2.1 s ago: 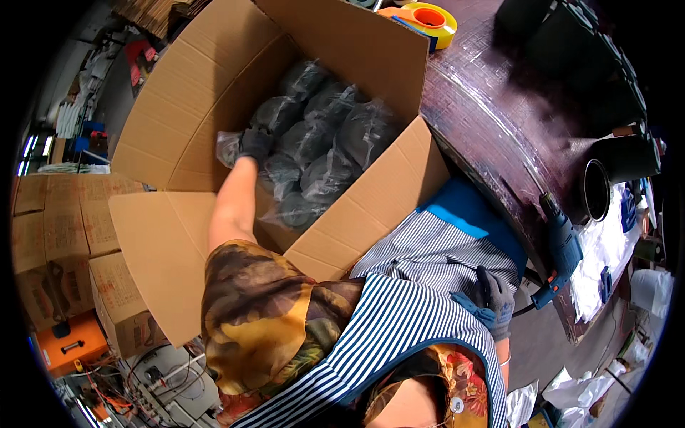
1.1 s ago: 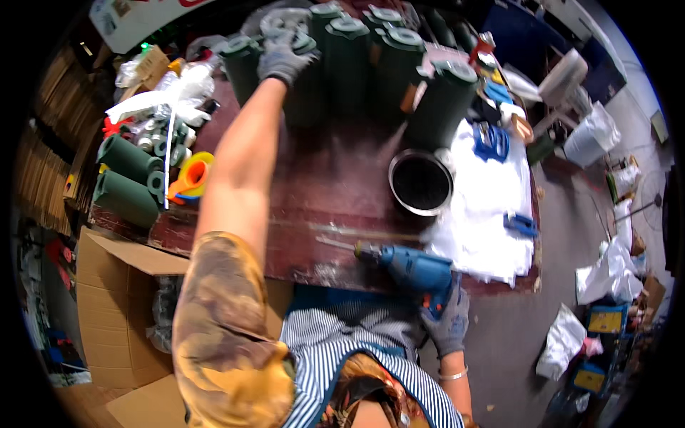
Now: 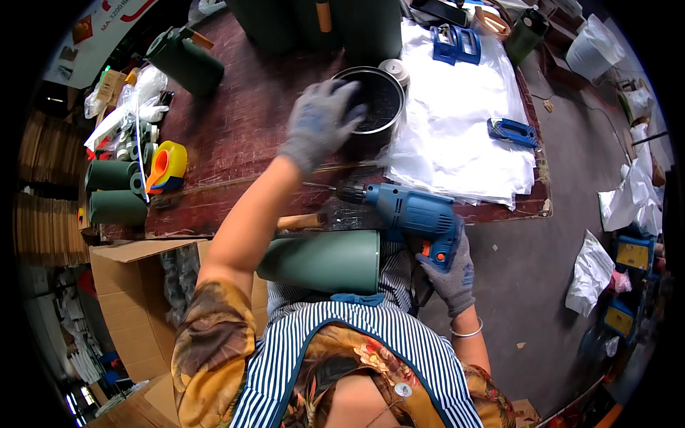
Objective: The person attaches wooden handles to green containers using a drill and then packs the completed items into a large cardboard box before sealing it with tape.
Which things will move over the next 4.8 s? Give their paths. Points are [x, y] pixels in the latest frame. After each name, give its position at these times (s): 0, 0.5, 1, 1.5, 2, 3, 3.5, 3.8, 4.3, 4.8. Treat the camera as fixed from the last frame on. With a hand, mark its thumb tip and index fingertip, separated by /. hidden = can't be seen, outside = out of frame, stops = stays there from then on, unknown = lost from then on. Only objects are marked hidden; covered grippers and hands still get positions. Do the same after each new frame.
blue electric drill: [415, 212] [414, 211] [414, 211] [421, 217] [423, 219] [420, 220] [423, 221] [423, 215] [458, 228] [441, 218]
black screw: hidden hidden hidden hidden [291, 171] [304, 181] [305, 184] [306, 179] [346, 222] [329, 228]
left hand: [354, 114]/[351, 86] [371, 107]/[371, 90] [363, 93]/[366, 85] [284, 181]/[291, 174] [275, 169]/[265, 169] [302, 180]/[307, 169] [302, 185]/[308, 166] [293, 226]/[290, 200] [283, 229]/[289, 208] [279, 227]/[286, 212]
right hand: [421, 259]/[461, 219] [420, 257]/[461, 218] [420, 256]/[459, 217] [429, 271]/[459, 232] [434, 272]/[462, 233] [430, 272]/[459, 234] [451, 258]/[453, 237] [469, 241]/[447, 240] [502, 240]/[481, 250] [488, 227]/[469, 239]

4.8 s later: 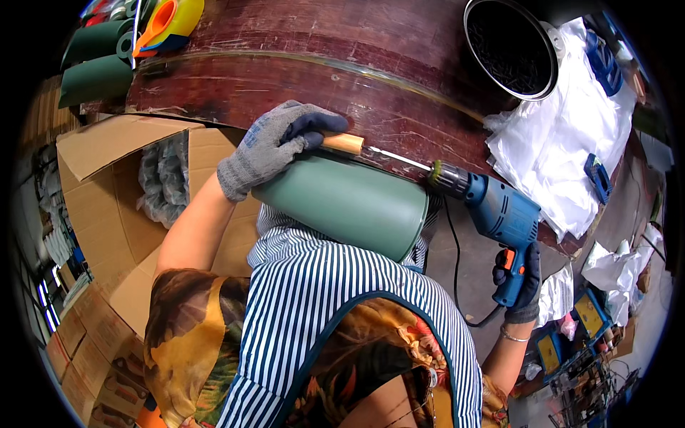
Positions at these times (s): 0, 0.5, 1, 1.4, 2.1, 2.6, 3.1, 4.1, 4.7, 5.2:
blue electric drill: [503, 212] [494, 198] [495, 200] [496, 193] [494, 196] [492, 194] [488, 189] [489, 190] [494, 187] [462, 126]
green jug with wooden handle: [342, 204] [343, 206] [343, 205] [344, 203] [343, 205] [343, 204] [342, 202] [339, 203] [357, 232] [359, 193]
left hand: [317, 141]/[334, 122] [314, 141]/[332, 123] [314, 141]/[333, 124] [314, 139]/[338, 121] [321, 151]/[334, 119] [317, 148]/[331, 121] [316, 135]/[333, 123] [320, 128]/[336, 114] [336, 200]/[333, 172] [393, 216]/[400, 207]
right hand: [535, 246]/[512, 242] [531, 236]/[505, 235] [526, 245]/[506, 231] [530, 240]/[511, 227] [532, 234]/[501, 222] [535, 227]/[499, 224] [531, 224]/[493, 223] [523, 231]/[489, 216] [505, 223]/[492, 206] [563, 191]/[573, 192]

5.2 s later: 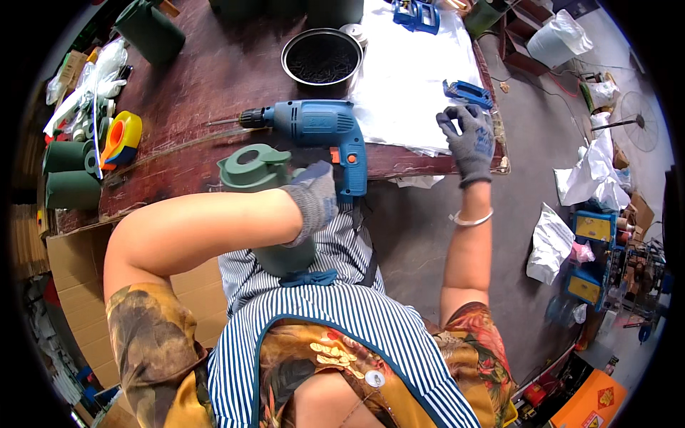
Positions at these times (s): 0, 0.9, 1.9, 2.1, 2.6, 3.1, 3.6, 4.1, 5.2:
blue electric drill: [319, 122] [319, 122] [319, 122] [319, 122] [319, 122] [323, 118] [340, 138] [331, 139] [359, 150]
green jug with wooden handle: [270, 209] [279, 199] [246, 236] [238, 249] [191, 352] hidden hidden hidden hidden
green jug with wooden handle: [335, 11] [335, 11] [335, 11] [335, 11] [335, 11] [335, 11] [335, 11] [248, 8] [282, 224]
clear plastic bag: [412, 86] [324, 75] [241, 236] [237, 253] [189, 355] hidden hidden hidden hidden
left hand: [305, 217]/[311, 211] [274, 70]/[284, 64] [248, 197]/[267, 157] [215, 231]/[224, 202] [192, 346]/[192, 341] [153, 240]/[146, 209] outside outside [320, 65]/[320, 53]
right hand: [431, 120]/[442, 115] [363, 134]/[355, 118] [299, 306]/[284, 291] [324, 280]/[314, 266] [292, 250]/[274, 238] [347, 178]/[374, 136] [363, 201]/[394, 160] [355, 189]/[389, 145] [373, 204]/[411, 163]

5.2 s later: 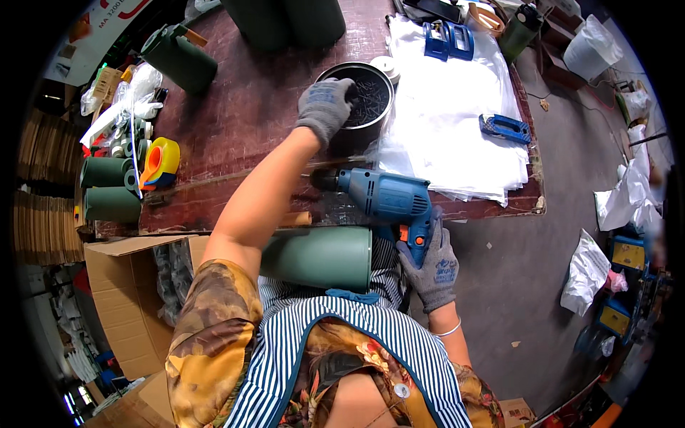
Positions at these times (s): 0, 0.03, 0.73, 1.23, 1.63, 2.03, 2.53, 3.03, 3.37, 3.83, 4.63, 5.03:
blue electric drill: [390, 196] [389, 195] [398, 208] [399, 208] [394, 207] [407, 206] [437, 220] [431, 217] [398, 206] [394, 206] [389, 193] [354, 174]
green jug with wooden handle: [316, 257] [316, 257] [316, 257] [316, 257] [316, 257] [316, 260] [316, 267] [317, 273] [316, 277] [318, 276] [285, 272] [311, 238]
black screw: hidden hidden [281, 178] [285, 176] [291, 177] [293, 176] [330, 223] [332, 230] hidden hidden hidden hidden
left hand: [352, 101]/[351, 88] [348, 100]/[349, 88] [274, 182]/[282, 179] [284, 174]/[291, 171] [288, 178]/[297, 167] [278, 210]/[275, 183] [278, 227]/[283, 201] [272, 230]/[279, 207] [273, 230]/[281, 209] [273, 228]/[282, 211] [254, 250]/[262, 226] [359, 258]/[367, 256]
right hand: [402, 247]/[442, 208] [402, 247]/[442, 208] [417, 264]/[439, 230] [418, 265]/[440, 232] [430, 253]/[435, 231] [460, 230]/[432, 232] [491, 235]/[467, 245] [489, 231]/[465, 243] [456, 214]/[436, 233] [449, 215]/[428, 233] [424, 220]/[418, 217] [474, 152]/[481, 143]

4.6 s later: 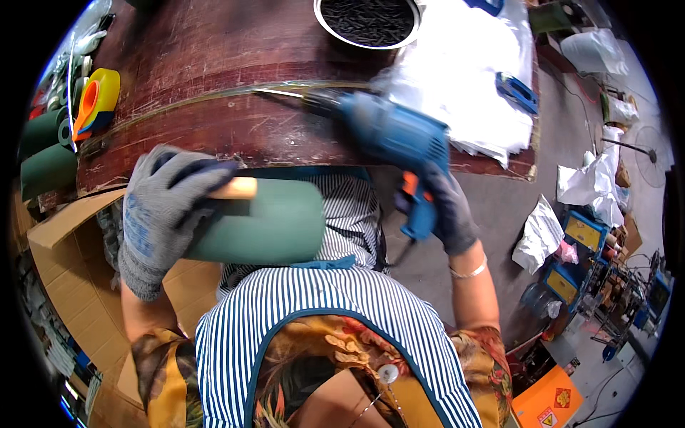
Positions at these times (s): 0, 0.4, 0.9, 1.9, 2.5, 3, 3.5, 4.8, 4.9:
blue electric drill: [398, 133] [361, 103] [361, 103] [361, 103] [361, 103] [361, 103] [359, 93] [412, 133] [416, 130]
green jug with wooden handle: [252, 221] [281, 177] [272, 182] [272, 182] [263, 206] [170, 333] hidden hidden hidden
green jug with wooden handle: outside outside outside outside outside outside outside [174, 223] [265, 236]
clear plastic bag: hidden [468, 75] [430, 62] [253, 175] [255, 230] [170, 333] hidden hidden hidden
left hand: [221, 207]/[232, 171] [354, 208]/[362, 204] [440, 67]/[425, 44] [239, 254]/[233, 241] [247, 212]/[255, 168] [161, 326]/[155, 317] [141, 309]/[123, 288] [92, 285]/[55, 169] [177, 273]/[146, 176]
right hand: [430, 168]/[417, 161] [491, 107]/[500, 100] [479, 43]/[461, 35] [337, 220]/[330, 205] [333, 275]/[325, 261] [311, 237]/[296, 222] [383, 167]/[432, 135] [424, 190]/[475, 163] [423, 190]/[472, 164]

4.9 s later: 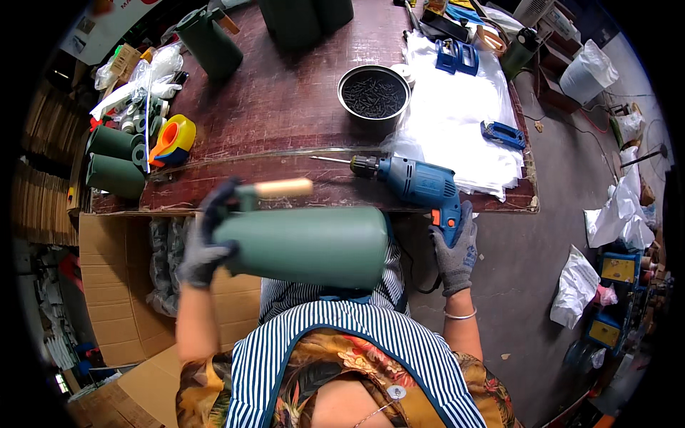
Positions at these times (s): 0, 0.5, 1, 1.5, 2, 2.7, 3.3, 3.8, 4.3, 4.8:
blue electric drill: [422, 182] [420, 189] [421, 191] [426, 201] [427, 199] [428, 199] [455, 217] [439, 203] [424, 195] [427, 198]
green jug with wooden handle: [302, 245] [329, 241] [329, 241] [329, 241] [329, 241] [329, 241] [322, 245] stops
black screw: hidden hidden hidden hidden [320, 153] [321, 151] [342, 206] hidden hidden hidden
left hand: [232, 246]/[227, 184] [300, 171]/[299, 137] [381, 100]/[376, 90] [305, 175]/[307, 168] [313, 151]/[316, 151] [315, 151]/[315, 147] [298, 208]/[304, 187] stops
right hand: [433, 231]/[471, 202] [427, 236]/[466, 208] [427, 238]/[465, 210] [434, 251]/[466, 225] [433, 250]/[464, 226] [461, 227]/[436, 229] [494, 233]/[470, 242] [480, 216]/[460, 232] [464, 203]/[443, 224] [463, 207]/[443, 227]

